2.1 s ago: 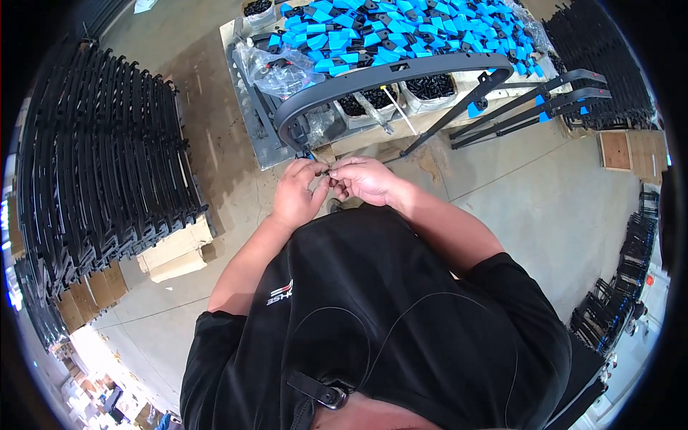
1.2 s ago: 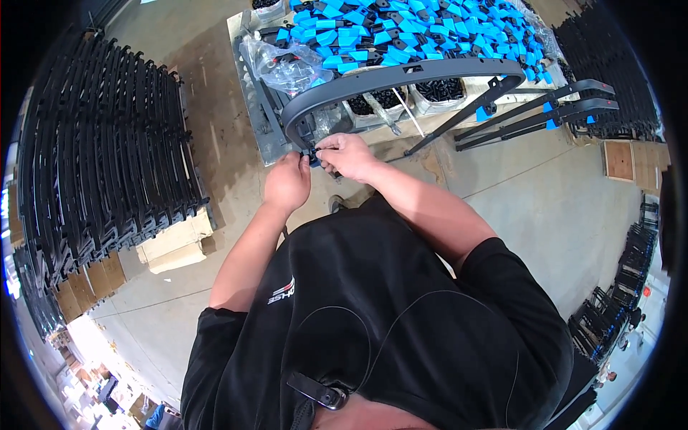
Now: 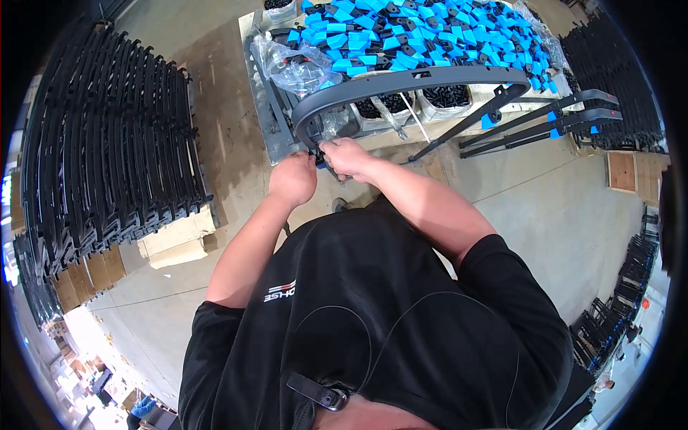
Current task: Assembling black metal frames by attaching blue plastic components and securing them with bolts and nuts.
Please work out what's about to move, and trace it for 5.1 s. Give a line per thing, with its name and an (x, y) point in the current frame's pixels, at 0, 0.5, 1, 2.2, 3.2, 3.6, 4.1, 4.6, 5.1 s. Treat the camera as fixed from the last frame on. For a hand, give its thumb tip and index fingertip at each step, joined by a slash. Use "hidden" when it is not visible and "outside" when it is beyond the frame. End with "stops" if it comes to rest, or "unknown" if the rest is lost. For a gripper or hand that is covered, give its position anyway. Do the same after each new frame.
silver ratchet wrench: (388, 116) (388, 116) (388, 116) (384, 102) (386, 149) (406, 159) (425, 174) (379, 182) (331, 186)
yellow and black T-handle hex key: (412, 112) (412, 112) (412, 112) (404, 82) (314, 155) (275, 177) (289, 178) stops
left hand: (311, 159)/(305, 165) (312, 159)/(306, 164) (311, 157)/(305, 163) (311, 158)/(304, 163) (304, 163)/(302, 153) (267, 161)/(269, 162) (287, 157)/(289, 167) (292, 154)/(288, 154) (296, 155)/(295, 158)
right hand: (321, 145)/(324, 161) (327, 131)/(320, 152) (320, 142)/(322, 155) (385, 115)/(399, 89) (377, 165)/(376, 162) (394, 169)/(395, 168) (413, 181)/(417, 183) (371, 186)/(374, 188) (322, 182)/(327, 184)

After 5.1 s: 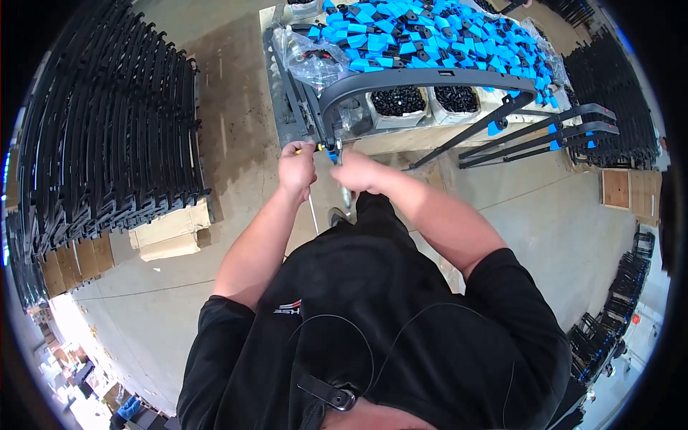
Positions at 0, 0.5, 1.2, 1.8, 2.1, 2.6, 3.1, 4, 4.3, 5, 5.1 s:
silver ratchet wrench: (344, 177) (350, 180) (341, 150) (343, 151) (346, 166) (345, 184) (347, 171) (343, 153) (344, 169) stops
left hand: (311, 144)/(309, 147) (316, 141)/(312, 149) (315, 145)/(309, 151) (317, 143)/(312, 149) (318, 142)/(313, 148) (310, 144)/(304, 151) (317, 138)/(311, 144) (314, 141)/(307, 146) (315, 144)/(309, 150) (326, 175)/(316, 172) (325, 172)/(315, 168)
right hand: (335, 173)/(339, 176) (337, 173)/(341, 176) (347, 166)/(353, 160) (341, 171)/(347, 171) (338, 169)/(343, 170) (337, 175)/(343, 183) (341, 170)/(345, 170) (340, 178)/(352, 167) (333, 179)/(345, 175) (339, 191)/(354, 174) (338, 191)/(355, 174)

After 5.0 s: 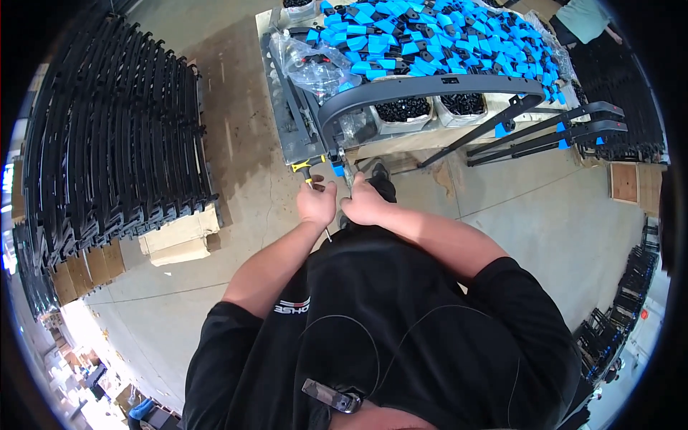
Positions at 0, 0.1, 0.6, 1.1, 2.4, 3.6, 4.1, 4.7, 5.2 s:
silver ratchet wrench: (348, 177) (350, 178) (391, 164) (447, 165) (487, 149) (507, 142) (492, 154) (504, 158) (483, 147)
yellow and black T-handle hex key: (308, 177) (310, 176) (309, 170) (296, 185) (515, 125) (512, 131) stops
left hand: (331, 185)/(321, 181) (330, 181)/(321, 177) (329, 164)/(319, 170) (306, 184)/(303, 185) (499, 139)/(480, 125) (511, 129)/(514, 135) (494, 152)/(486, 150) (511, 155)/(507, 159) (488, 158)/(476, 155)
right hand: (344, 201)/(360, 183) (344, 201)/(360, 183) (379, 170)/(379, 168) (442, 169)/(440, 164) (516, 119)/(509, 122) (505, 126)/(504, 129) stops

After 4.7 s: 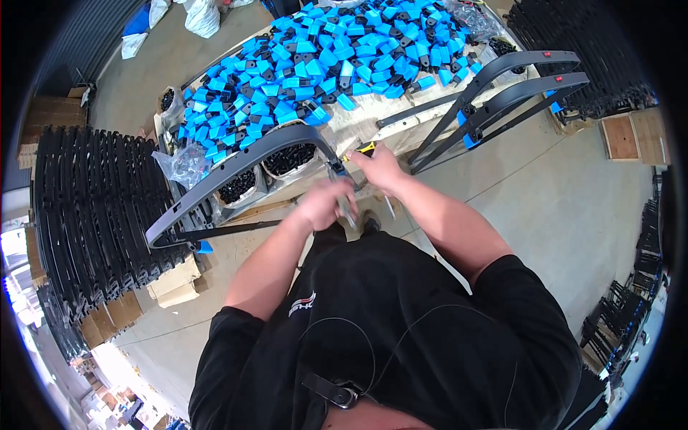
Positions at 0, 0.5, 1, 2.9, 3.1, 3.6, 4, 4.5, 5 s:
silver ratchet wrench: (343, 201) (338, 187) (349, 202) (343, 187) (339, 186) (280, 191) (233, 196) (236, 205) (236, 205)
yellow and black T-handle hex key: (369, 155) (368, 156) (369, 153) (368, 159) (368, 161) (358, 157) (392, 198) (255, 191) (249, 190)
left hand: (351, 195)/(353, 199) (343, 199)/(332, 197) (359, 190)/(356, 200) (353, 193)/(335, 190) (351, 193)/(330, 190) (294, 195)/(291, 192) (244, 207)/(230, 201) (244, 262)/(245, 258) (211, 235)/(207, 235)
right hand: (348, 157)/(362, 154) (347, 159)/(366, 156) (350, 154)/(369, 151) (357, 174)/(365, 174) (363, 191)/(369, 187) (346, 165)/(356, 140) (370, 190)/(383, 177) (253, 196)/(260, 182) (340, 164)/(361, 158)

